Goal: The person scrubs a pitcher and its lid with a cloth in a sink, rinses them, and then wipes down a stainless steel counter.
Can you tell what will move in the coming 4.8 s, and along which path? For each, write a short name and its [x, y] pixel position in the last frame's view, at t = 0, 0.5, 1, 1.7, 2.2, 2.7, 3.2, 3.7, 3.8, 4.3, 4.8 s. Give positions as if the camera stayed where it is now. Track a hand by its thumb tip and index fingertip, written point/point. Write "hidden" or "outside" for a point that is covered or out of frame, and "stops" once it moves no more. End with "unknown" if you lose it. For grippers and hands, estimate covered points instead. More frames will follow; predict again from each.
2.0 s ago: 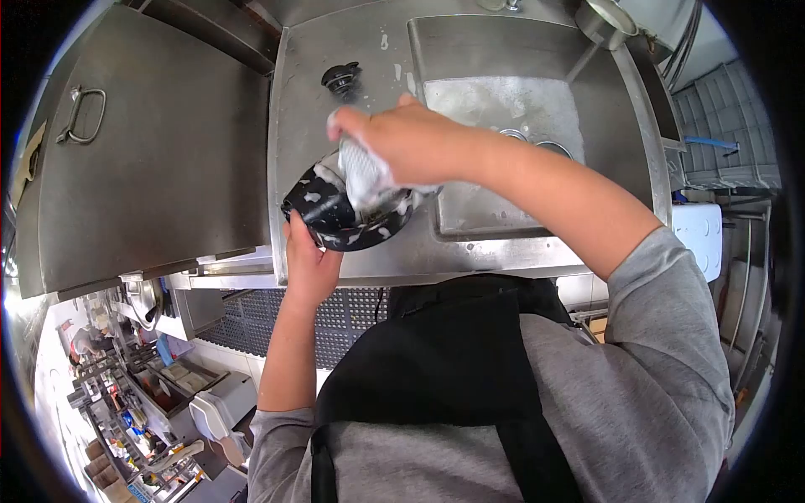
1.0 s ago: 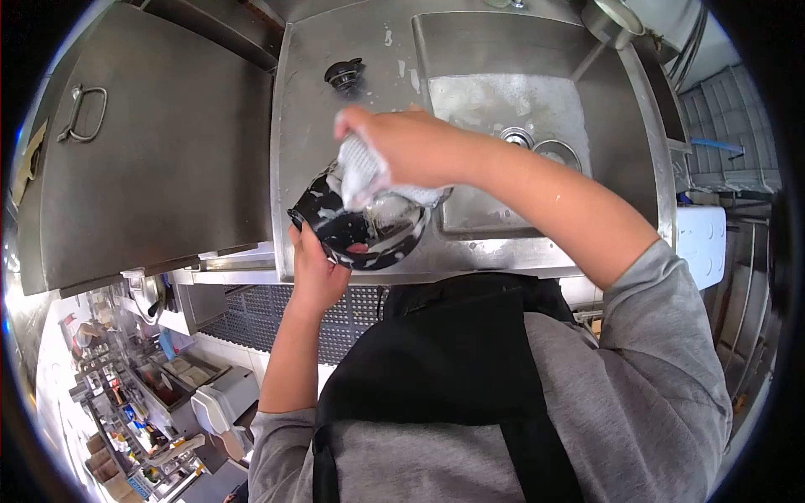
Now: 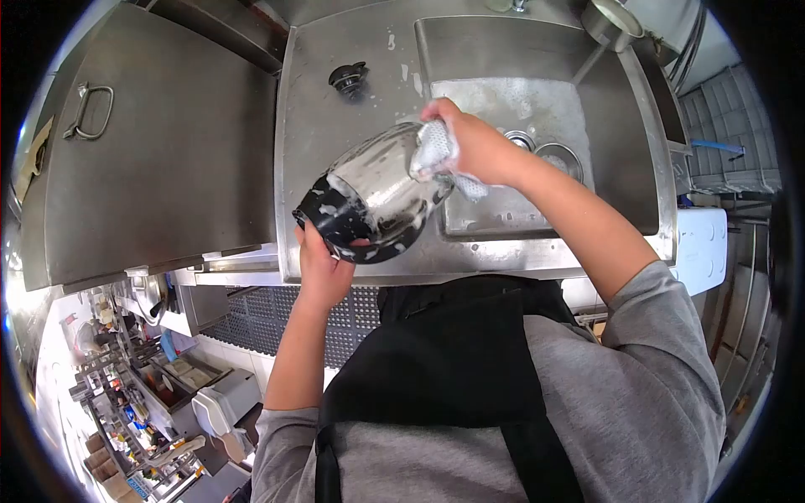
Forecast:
stainless steel pitcher with black top and handle: [377, 189] [379, 202] [388, 201] [367, 197] [363, 204] [376, 196] [405, 200] [393, 215] [410, 200] [390, 193] [372, 179]
white soapy scrubbing cloth: [436, 151] [389, 178] [439, 157] [406, 196] [384, 174] [398, 199] [457, 132] [408, 158] [459, 134] [472, 166] [458, 178]
left hand: [352, 238]/[330, 207] [373, 253]/[349, 216] [383, 264]/[363, 227] [326, 275]/[326, 218] [322, 213]/[330, 228] [339, 217]/[340, 220] [366, 234]/[355, 232] [369, 242]/[362, 230] [366, 245]/[359, 232] [321, 228]/[328, 215] [298, 195]/[266, 191]
right hand: [419, 172]/[416, 114] [388, 208]/[383, 140] [422, 183]/[431, 129] [400, 212]/[400, 159] [375, 192]/[379, 141] [382, 204]/[396, 148] [431, 135]/[454, 101] [397, 169]/[422, 117] [443, 132]/[470, 102] [457, 150]/[474, 128] [445, 157]/[453, 145]

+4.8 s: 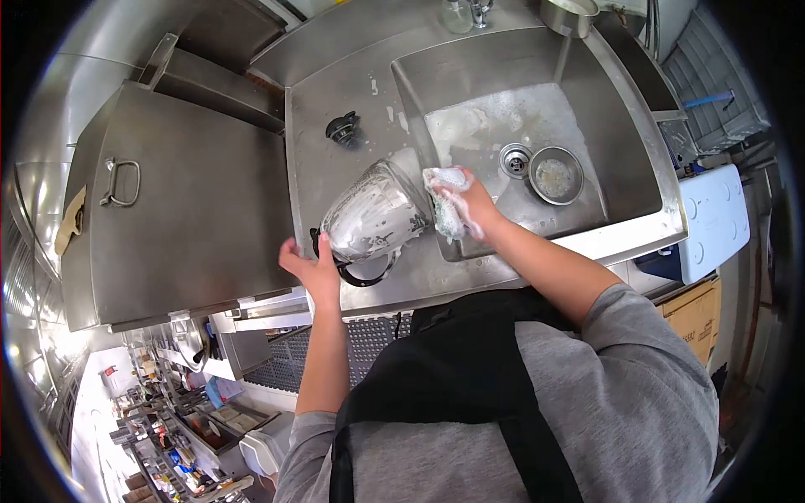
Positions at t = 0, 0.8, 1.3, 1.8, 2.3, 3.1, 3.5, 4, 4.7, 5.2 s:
stainless steel pitcher with black top and handle: [375, 216] [366, 220] [379, 211] [394, 202] [380, 220] [387, 206] [389, 210] [386, 211] [393, 212] [385, 187]
white soapy scrubbing cloth: [449, 201] [384, 186] [410, 183] [426, 164] [398, 190] [410, 177] [420, 161] [421, 171] [416, 179] [451, 210]
left hand: [312, 238]/[285, 239] [355, 177]/[354, 172] [359, 188]/[363, 174] [366, 189]/[373, 171] [372, 197]/[375, 179] [378, 191]/[376, 171] [391, 221]/[385, 193] [385, 194]/[379, 174] [381, 199]/[381, 175] [357, 146]/[353, 141]
right hand: [432, 185]/[440, 172] [385, 197]/[387, 164] [397, 176]/[413, 160] [414, 168]/[429, 153] [395, 208]/[407, 173] [398, 167]/[410, 146] [396, 146]/[394, 150] [397, 159]/[393, 154] [403, 163]/[406, 149] [440, 190]/[425, 200]

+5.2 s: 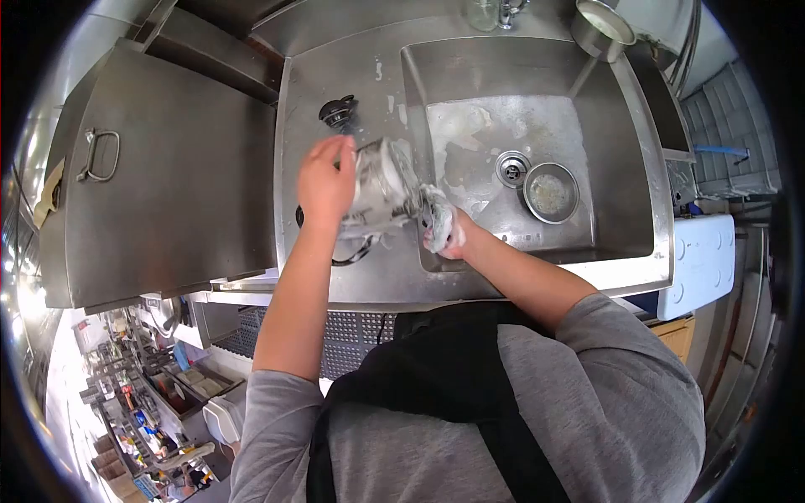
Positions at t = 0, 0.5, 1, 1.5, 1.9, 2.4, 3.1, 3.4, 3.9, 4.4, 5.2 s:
stainless steel pitcher with black top and handle: [372, 191] [352, 180] [361, 172] [364, 175] [372, 175] [370, 173] [368, 176] [356, 175] [355, 168] [351, 175] [348, 182]
white soapy scrubbing cloth: [438, 219] [376, 149] [421, 180] [392, 148] [403, 141] [407, 179] [403, 173] [370, 137] [418, 138] [433, 222] [419, 220]
left hand: [348, 144]/[346, 136] [353, 151]/[346, 134] [352, 147]/[350, 130] [352, 147]/[352, 129] [351, 153]/[354, 132] [355, 152]/[358, 132] [354, 148]/[355, 131] [334, 145]/[335, 136] [371, 249]/[369, 229] [366, 239]/[351, 230] [308, 228]/[313, 218]
right hand: [430, 196]/[412, 204] [368, 151]/[388, 124] [402, 170]/[418, 147] [388, 151]/[401, 135] [394, 134]/[405, 126] [402, 155]/[409, 143] [396, 155]/[409, 144] [368, 141]/[379, 113] [411, 136]/[428, 115] [416, 205]/[424, 200] [402, 218]/[418, 189]

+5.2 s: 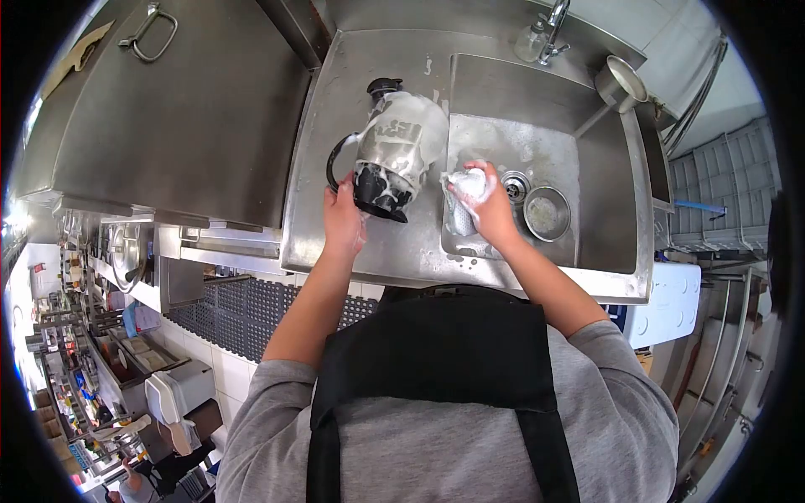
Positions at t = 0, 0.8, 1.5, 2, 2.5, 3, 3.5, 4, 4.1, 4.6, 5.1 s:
stainless steel pitcher with black top and handle: [399, 148] [402, 133] [425, 160] [437, 158] [435, 155] [442, 148] [459, 151] [464, 152] stops
white soapy scrubbing cloth: [463, 196] [451, 189] [471, 163] [485, 162] [483, 149] [461, 137] [483, 130] [487, 164] [489, 155] [489, 167] [484, 173]
left hand: [346, 182]/[350, 175] [357, 176]/[359, 167] [371, 131]/[377, 137] [379, 137]/[384, 144] [390, 136]/[393, 149] [410, 151]/[423, 159] [446, 172]/[457, 177] stops
right hand: [449, 190]/[467, 169] [438, 185]/[452, 152] [464, 139]/[469, 133] [476, 135]/[482, 134] [477, 128]/[491, 124] [462, 125]/[480, 108] [490, 117]/[509, 106] [471, 157]/[489, 142] [476, 144]/[490, 134] [471, 158]/[491, 145] [470, 156]/[482, 149]

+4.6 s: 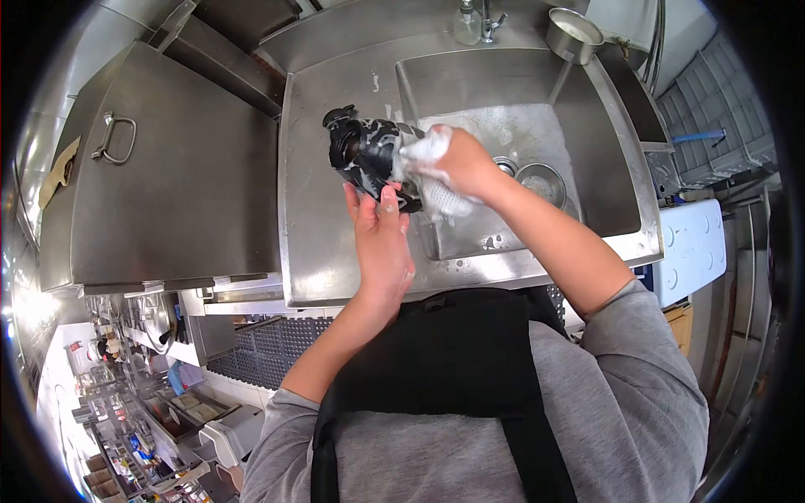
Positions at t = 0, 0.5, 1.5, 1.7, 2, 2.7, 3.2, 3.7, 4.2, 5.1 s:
stainless steel pitcher with black top and handle: [396, 163] [400, 162] [398, 165] [397, 164] [396, 166] [394, 170] [397, 183] [392, 184] [433, 174] [495, 124]
white soapy scrubbing cloth: [431, 170] [429, 177] [420, 186] [423, 164] [418, 174] [417, 171] [411, 134] [418, 185] [478, 156] [581, 23]
left hand: [384, 189]/[396, 190] [387, 193]/[400, 191] [384, 195]/[394, 193] [383, 195]/[383, 187] [378, 194]/[381, 188] [380, 199]/[375, 185] [369, 212]/[374, 201] [360, 210]/[371, 213] [400, 196]/[402, 190] [483, 121]/[473, 122]
right hand: [408, 168]/[430, 148] [408, 166]/[425, 153] [399, 176]/[412, 161] [403, 150]/[413, 140] [399, 167]/[415, 153] [402, 163]/[416, 149] [395, 120]/[403, 110] [400, 176]/[425, 160] [471, 133]/[475, 133] [507, 7]/[506, 5]

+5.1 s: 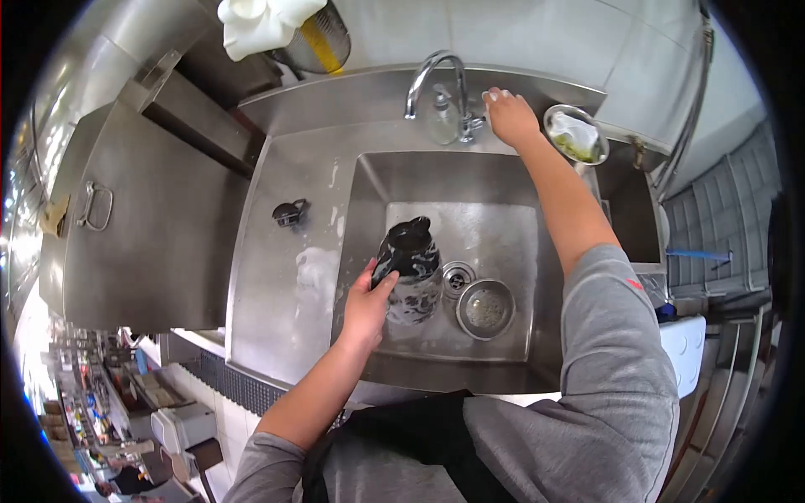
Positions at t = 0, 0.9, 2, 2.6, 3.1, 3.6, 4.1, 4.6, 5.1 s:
stainless steel pitcher with black top and handle: [410, 274] [424, 220] [407, 182] [439, 204] [427, 201] [397, 198] [409, 192] [414, 200] [435, 199]
left hand: [393, 274]/[391, 265] [392, 198]/[393, 204] [339, 189]/[353, 189] [390, 171]/[405, 168] [399, 160]/[418, 165] [357, 172]/[379, 166] [332, 173]/[370, 162] [363, 197]/[383, 191] [372, 188]/[377, 196]
right hand: [488, 106]/[490, 102] [387, 160]/[399, 172] [433, 151]/[430, 159] [496, 187]/[472, 186] [477, 195]/[464, 185] [381, 142]/[384, 150] [458, 184]/[429, 193] [468, 171]/[450, 163] [482, 176]/[469, 171]

